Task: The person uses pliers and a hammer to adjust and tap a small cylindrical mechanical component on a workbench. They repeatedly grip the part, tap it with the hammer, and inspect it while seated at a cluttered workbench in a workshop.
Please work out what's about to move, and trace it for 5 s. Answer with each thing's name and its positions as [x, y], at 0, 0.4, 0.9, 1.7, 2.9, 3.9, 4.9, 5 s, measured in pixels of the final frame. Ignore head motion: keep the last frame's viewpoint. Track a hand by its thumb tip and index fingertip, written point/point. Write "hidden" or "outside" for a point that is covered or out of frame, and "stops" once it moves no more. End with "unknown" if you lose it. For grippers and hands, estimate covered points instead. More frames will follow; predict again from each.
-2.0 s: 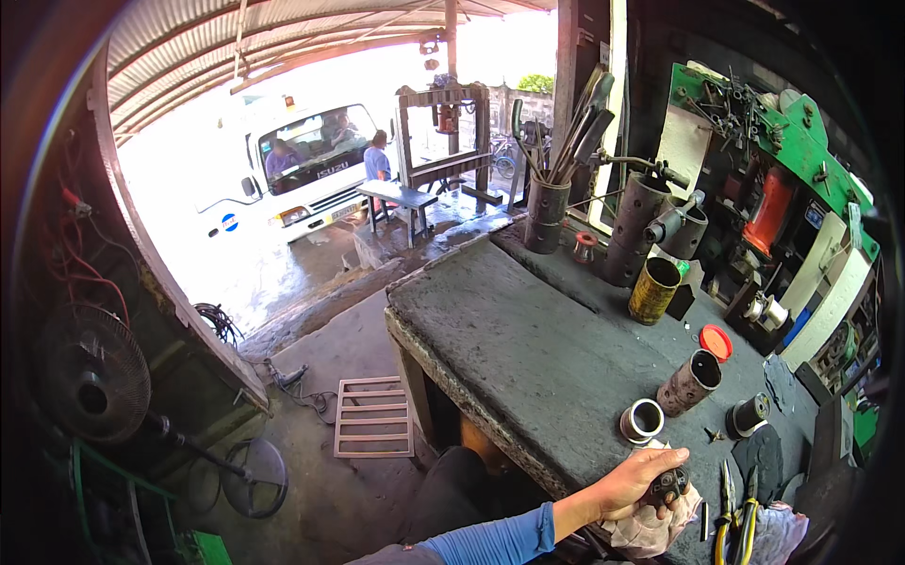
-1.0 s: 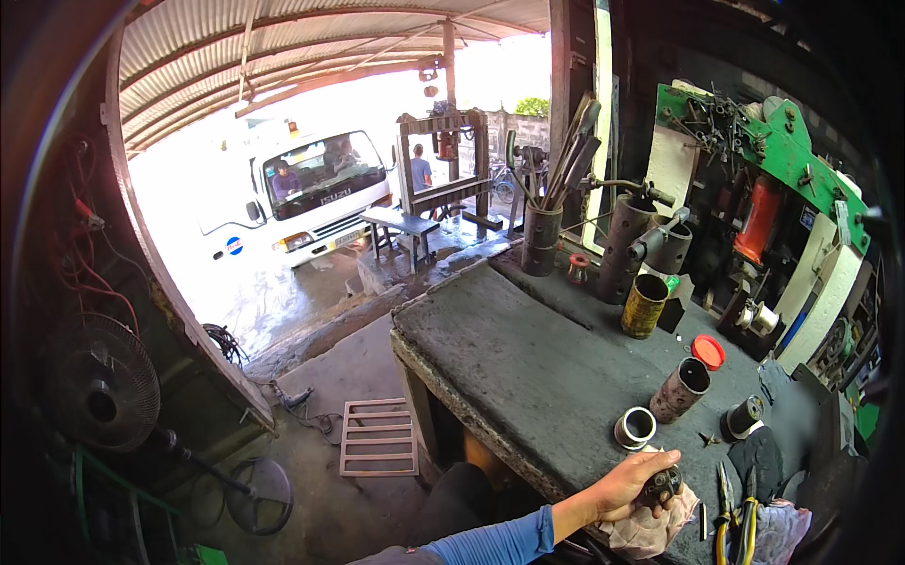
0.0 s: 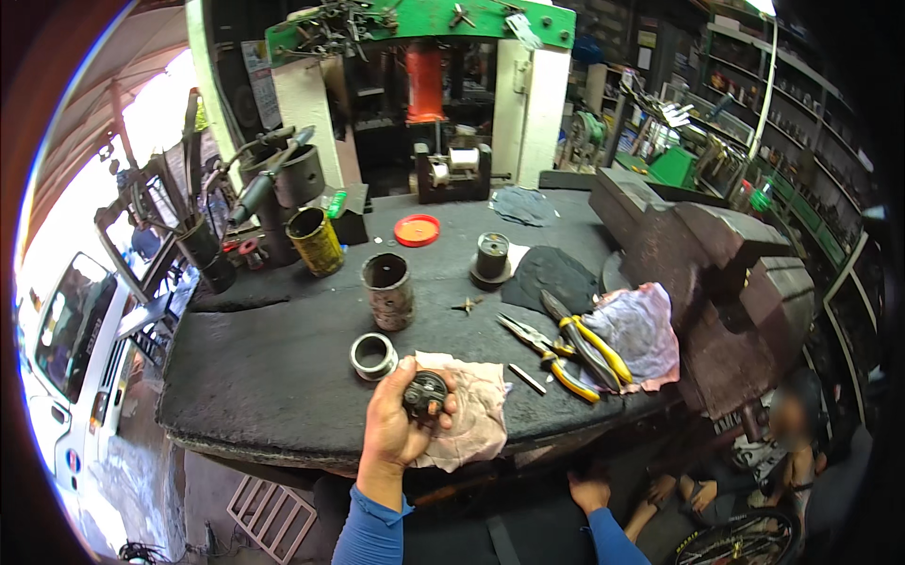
black cylindrical solenoid cap: [426, 394] [415, 394] [419, 383] [425, 375] [408, 457] [411, 469] [397, 472] [396, 473]
yellow-handled needle-nose pliers: [544, 347] [544, 347] [544, 347] [644, 290] [472, 493] [466, 507] [460, 511] [458, 511]
left hand: [401, 356]/[437, 373] [391, 356]/[427, 379] [395, 346]/[422, 362] [402, 351]/[428, 349] [363, 443]/[400, 423] [374, 439]/[418, 448] [357, 453]/[395, 445] [356, 455]/[392, 445]
right hand: [568, 474]/[596, 460] [536, 524]/[547, 508] [583, 381]/[591, 369] [636, 327]/[633, 328] [470, 533]/[476, 503] [477, 535]/[482, 522] [450, 544]/[467, 521] [446, 546]/[464, 521]

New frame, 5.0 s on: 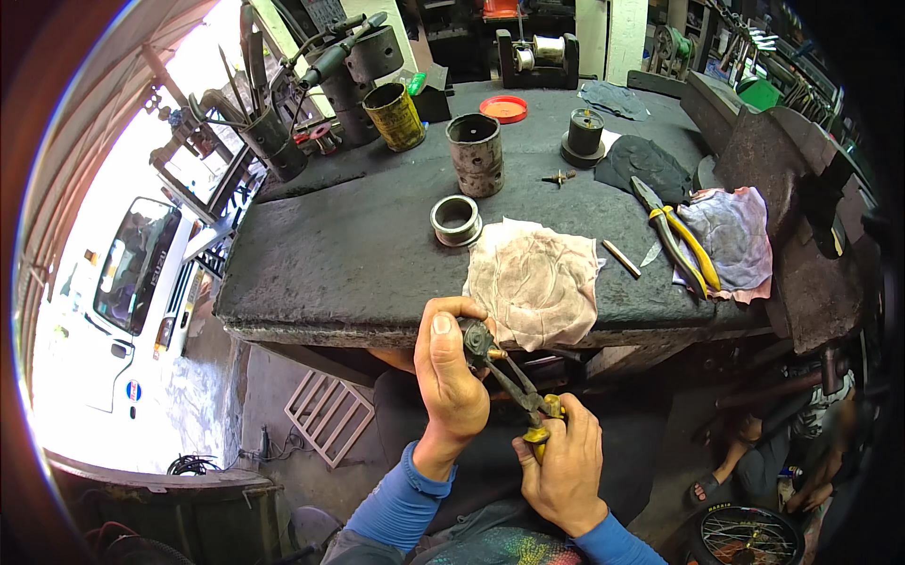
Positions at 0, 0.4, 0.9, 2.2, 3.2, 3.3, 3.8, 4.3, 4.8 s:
black cylindrical solenoid cap: [477, 342] [475, 349] [480, 355] [463, 351] [466, 352] [465, 348] [475, 371] [441, 355] [440, 363]
yellow-handled needle-nose pliers: [534, 404] [531, 411] [541, 412] [556, 403] [531, 397] [526, 393] [529, 405] [530, 410] [507, 424]
left hand: [434, 314]/[476, 310] [430, 324]/[474, 318] [436, 331]/[477, 325] [437, 307]/[477, 335] [427, 324]/[456, 334] [428, 322]/[457, 335] [460, 343]/[478, 382] [413, 314]/[453, 344] [403, 339]/[447, 343]
right hand: [514, 445]/[539, 417] [514, 452]/[538, 427] [539, 453]/[564, 407] [561, 445]/[565, 414] [527, 431]/[530, 395] [525, 423]/[527, 394] [528, 421]/[528, 402] [537, 457]/[537, 423] [507, 474]/[514, 437]

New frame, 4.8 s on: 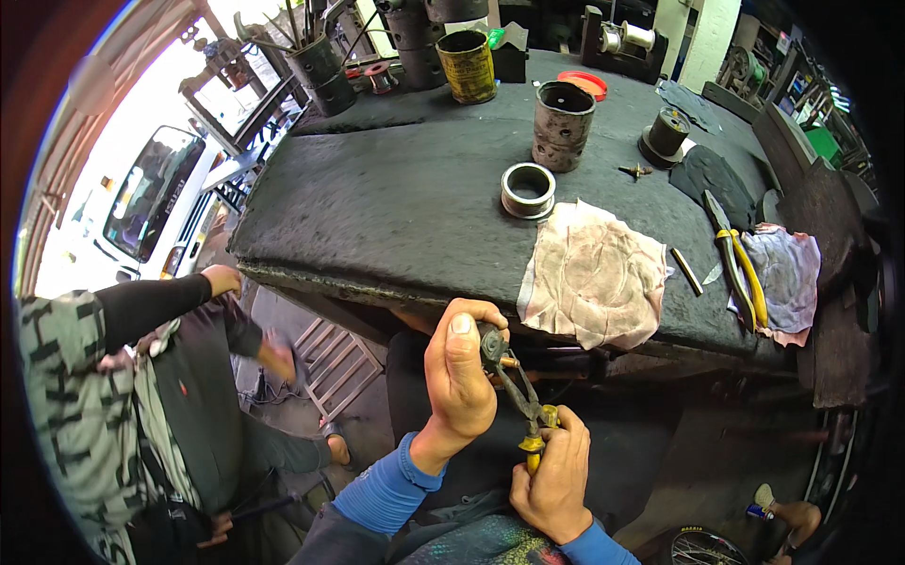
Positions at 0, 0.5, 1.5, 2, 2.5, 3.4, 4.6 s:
black cylindrical solenoid cap: [491, 346] [490, 351] [489, 344] [522, 360] [536, 382] [512, 369] [517, 371]
yellow-handled needle-nose pliers: [534, 415] [532, 417] [556, 422] [602, 401] [584, 388] [576, 419] [570, 417]
left hand: [456, 314]/[499, 324] [456, 318]/[499, 328] [450, 301]/[502, 316] [494, 337]/[523, 352] [507, 357]/[535, 372] [489, 326]/[511, 362] [496, 323]/[529, 356]
right hand: [524, 467]/[542, 431] [530, 455]/[543, 430] [546, 465]/[560, 436] [546, 429]/[570, 412] [548, 407]/[569, 391] [556, 444]/[579, 423] [560, 448]/[582, 423]

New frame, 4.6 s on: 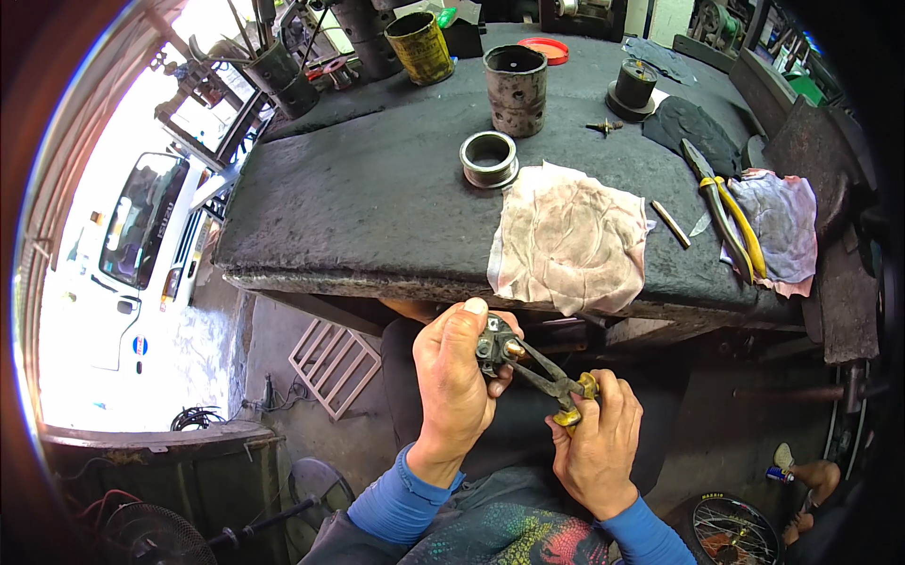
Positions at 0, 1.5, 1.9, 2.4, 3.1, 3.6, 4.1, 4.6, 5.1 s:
black cylindrical solenoid cap: [493, 346] [492, 350] [491, 358] [489, 368] [473, 376] [486, 365] [490, 364] [489, 378] [470, 361]
yellow-handled needle-nose pliers: [564, 391] [561, 390] [562, 392] [566, 397] [555, 403] [560, 406] [550, 410] [576, 407] [664, 375]
left hand: [465, 297]/[506, 329] [469, 307]/[504, 339] [473, 314]/[506, 351] [479, 321]/[502, 363] [467, 327]/[494, 372] [461, 322]/[508, 353] [458, 326]/[504, 345] [474, 327]/[509, 373] [440, 311]/[478, 322]
right hand: [558, 425]/[577, 396] [579, 415]/[586, 377] [587, 416]/[590, 376] [594, 419]/[593, 380] [589, 424]/[585, 385] [576, 429]/[580, 390] [551, 436]/[563, 396] [602, 421]/[596, 385] [647, 391]/[672, 394]

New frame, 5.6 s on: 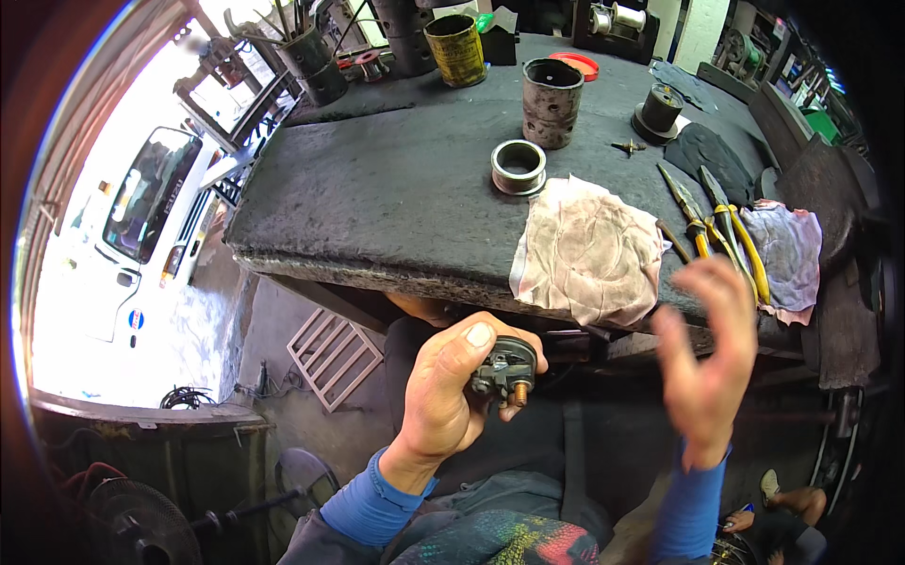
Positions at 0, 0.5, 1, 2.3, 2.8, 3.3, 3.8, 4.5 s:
black cylindrical solenoid cap: [505, 369] [536, 377] [562, 384] [577, 387] [584, 259] [581, 257] [590, 260] [639, 268]
small metal chisel punch: [673, 242] [673, 242] [673, 242] [673, 242] [673, 242] [673, 242] [670, 238] [710, 233]
left hand: [474, 323]/[523, 352] [513, 310]/[551, 358] [502, 334]/[572, 375] [540, 372]/[581, 378] [580, 249]/[583, 239] [588, 288]/[593, 235] [603, 287]/[602, 231] [644, 299]/[651, 252]
right hand: [665, 323]/[683, 281] [534, 425]/[556, 353] [555, 417]/[577, 345] [583, 409]/[582, 346] [725, 324]/[734, 299] [735, 271]/[739, 262] [683, 261]/[692, 261] [711, 271]/[715, 254]

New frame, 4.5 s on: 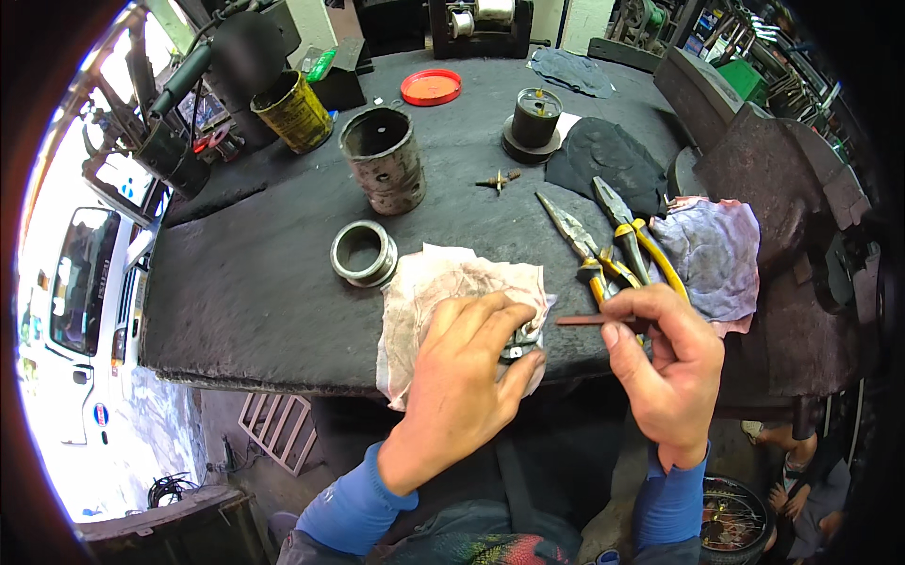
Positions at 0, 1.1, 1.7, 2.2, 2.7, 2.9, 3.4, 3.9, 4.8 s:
yellow and black combination pliers: [629, 230] [629, 230] [629, 230] [629, 230] [629, 230] [629, 230] [622, 233] [677, 229] [770, 321]
small metal chisel punch: [587, 321] [578, 318] [552, 323] [548, 315] [546, 315] [547, 317] [520, 314] [540, 319] [570, 314]
left hand: [533, 366]/[530, 317] [520, 366]/[545, 286] [521, 372]/[541, 300] [529, 372]/[554, 283] [522, 343]/[553, 309] [528, 333]/[558, 315] [518, 323]/[536, 314] [521, 332]/[543, 321] [535, 330]/[565, 310]
right hand: [606, 332]/[609, 312] [590, 339]/[594, 315] [574, 364]/[571, 325] [580, 355]/[567, 323] [580, 334]/[573, 296] [651, 297]/[670, 274] [655, 320]/[656, 282] [706, 325]/[697, 296] [658, 368]/[718, 295]

